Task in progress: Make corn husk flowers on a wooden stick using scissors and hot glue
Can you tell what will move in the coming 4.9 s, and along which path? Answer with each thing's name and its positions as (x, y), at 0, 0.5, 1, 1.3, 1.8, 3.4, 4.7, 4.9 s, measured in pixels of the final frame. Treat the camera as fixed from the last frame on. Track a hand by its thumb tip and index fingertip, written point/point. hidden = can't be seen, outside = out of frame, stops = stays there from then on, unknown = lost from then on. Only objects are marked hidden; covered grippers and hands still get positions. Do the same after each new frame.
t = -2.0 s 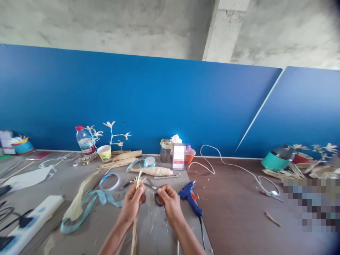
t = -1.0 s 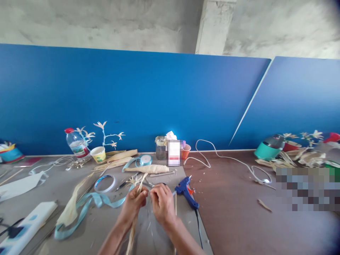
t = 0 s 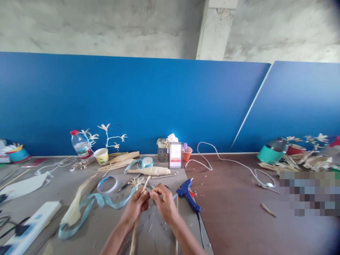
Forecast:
black-handled scissors: (158, 187) (158, 187) (156, 191) (157, 192) (163, 186) (170, 182) (151, 196) (148, 198)
long corn husk strip: (137, 217) (138, 213) (136, 219) (136, 218) (138, 216) (132, 228) (125, 219) (126, 219)
left hand: (148, 191)/(146, 199) (148, 191)/(146, 193) (146, 191)/(147, 194) (149, 192)/(149, 195) (143, 187)/(147, 190) (154, 198)/(158, 214) (145, 190)/(144, 194) unknown
right hand: (154, 192)/(153, 196) (150, 195)/(145, 196) (162, 193)/(160, 184) (162, 197)/(160, 189) (166, 188)/(165, 185) (159, 189)/(163, 179) (149, 204)/(147, 199) (148, 208)/(147, 206)

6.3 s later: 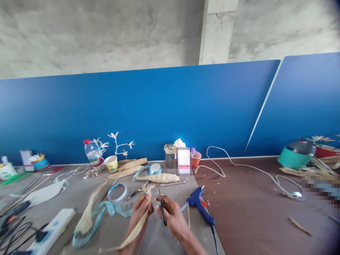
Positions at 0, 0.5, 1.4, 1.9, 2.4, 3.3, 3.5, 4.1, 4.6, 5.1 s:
black-handled scissors: (162, 205) (170, 196) (168, 200) (162, 204) (156, 212) (160, 207) (160, 207) (160, 207) (158, 211) (154, 213)
long corn husk strip: (135, 231) (138, 239) (141, 190) (141, 175) (148, 172) (157, 176) (158, 176) (168, 183) (166, 203) (166, 213)
left hand: (152, 196)/(149, 207) (165, 210)/(159, 218) (161, 201)/(163, 199) (150, 195)/(150, 197) (148, 193)/(148, 199) (153, 195)/(154, 200) (152, 195)/(154, 200) (150, 195)/(152, 197) (142, 190)/(144, 191) (138, 190)/(138, 184)
right hand: (157, 206)/(156, 200) (163, 202)/(165, 189) (164, 200)/(168, 191) (158, 209)/(158, 197) (156, 218)/(153, 214) (160, 213)/(156, 209) (160, 213)/(156, 210) (161, 213)/(157, 210) (160, 217)/(156, 214) (157, 225)/(154, 220)

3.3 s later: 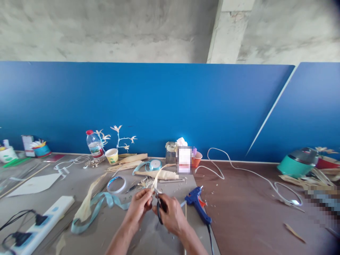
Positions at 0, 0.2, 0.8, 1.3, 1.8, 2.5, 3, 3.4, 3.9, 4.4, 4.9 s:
black-handled scissors: (159, 203) (160, 202) (160, 203) (159, 206) (155, 207) (153, 201) (167, 195) (166, 194) (161, 200) stops
long corn husk strip: (158, 172) (158, 172) (168, 180) (164, 199) (161, 209) (156, 215) (174, 203) (170, 189) (163, 198) hidden hidden
small corn husk petal piece: hidden hidden hidden hidden hidden hidden (144, 183) (149, 186) (153, 190) (160, 194) (162, 196)
left hand: (153, 190)/(153, 196) (152, 190)/(153, 195) (149, 190)/(151, 192) (142, 184)/(144, 185) (138, 184)/(138, 178) (137, 185)/(137, 178) (146, 186)/(145, 188) (150, 190)/(148, 193) (152, 191)/(151, 191) (159, 197)/(157, 200) (160, 199)/(157, 206)
right hand: (158, 208)/(155, 204) (158, 208)/(155, 205) (159, 208)/(156, 205) (158, 212)/(154, 209) (155, 219)/(152, 215) (154, 216)/(152, 213) (170, 186)/(163, 192) (163, 192)/(164, 196) (162, 191)/(158, 195) (160, 189)/(162, 195) (163, 187)/(166, 196)

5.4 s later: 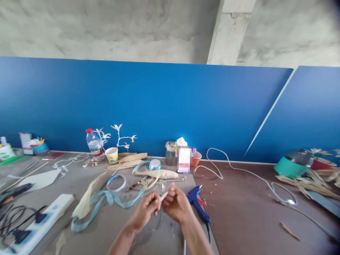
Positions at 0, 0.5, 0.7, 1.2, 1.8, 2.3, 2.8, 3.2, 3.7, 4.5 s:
small corn husk petal piece: (164, 196) (163, 191) (169, 187) (166, 189) (171, 185) (171, 187) (167, 190) (164, 192) (164, 189) (180, 184)
small corn husk flower: (146, 183) (146, 183) (146, 183) (146, 183) (146, 183) (146, 183) (146, 176) (151, 179) (142, 177) (149, 175)
left hand: (160, 198)/(157, 206) (161, 197)/(158, 204) (154, 192)/(153, 198) (143, 192)/(145, 189) (156, 195)/(158, 195) (145, 192)/(146, 195) (148, 185)/(148, 189) (152, 190)/(152, 195) (143, 190)/(143, 193) (145, 185)/(146, 184)
right hand: (173, 181)/(176, 191) (161, 194)/(164, 201) (166, 191)/(170, 197) (165, 192)/(167, 199) (170, 189)/(169, 192) (169, 190)/(173, 195) (165, 192)/(165, 196) (163, 197)/(163, 201) (161, 196)/(162, 201) (180, 184)/(180, 189)

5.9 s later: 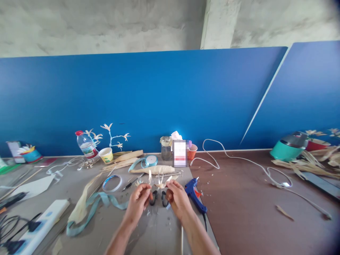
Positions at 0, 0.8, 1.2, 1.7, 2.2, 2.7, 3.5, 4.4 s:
small corn husk petal piece: (150, 178) (159, 184) (157, 184) (158, 184) (158, 185) (159, 185) (158, 185) (151, 183)
left hand: (151, 189)/(152, 188) (157, 193)/(159, 191) (156, 191)/(159, 193) (157, 192)/(161, 198) (158, 194)/(163, 195) (159, 194)/(163, 194) (159, 196)/(161, 198) (152, 190)/(155, 191)
right hand: (167, 182)/(170, 186) (160, 185)/(162, 190) (160, 185)/(161, 191) (159, 186)/(161, 191) (161, 188)/(161, 192) (161, 187)/(161, 191) (159, 191)/(162, 193) (175, 173)/(171, 170)

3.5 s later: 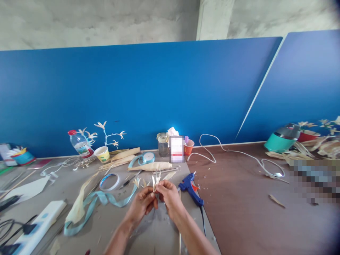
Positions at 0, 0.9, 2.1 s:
long corn husk strip: hidden (157, 183) (150, 185)
small corn husk petal piece: (155, 181) (148, 180) (131, 173)
blue hot glue gun: (190, 187) (190, 187) (199, 176)
left hand: (156, 192)/(158, 194) (149, 187)/(152, 188) (135, 183)/(137, 179)
right hand: (156, 187)/(159, 189) (171, 170)/(167, 167) (202, 180)/(200, 173)

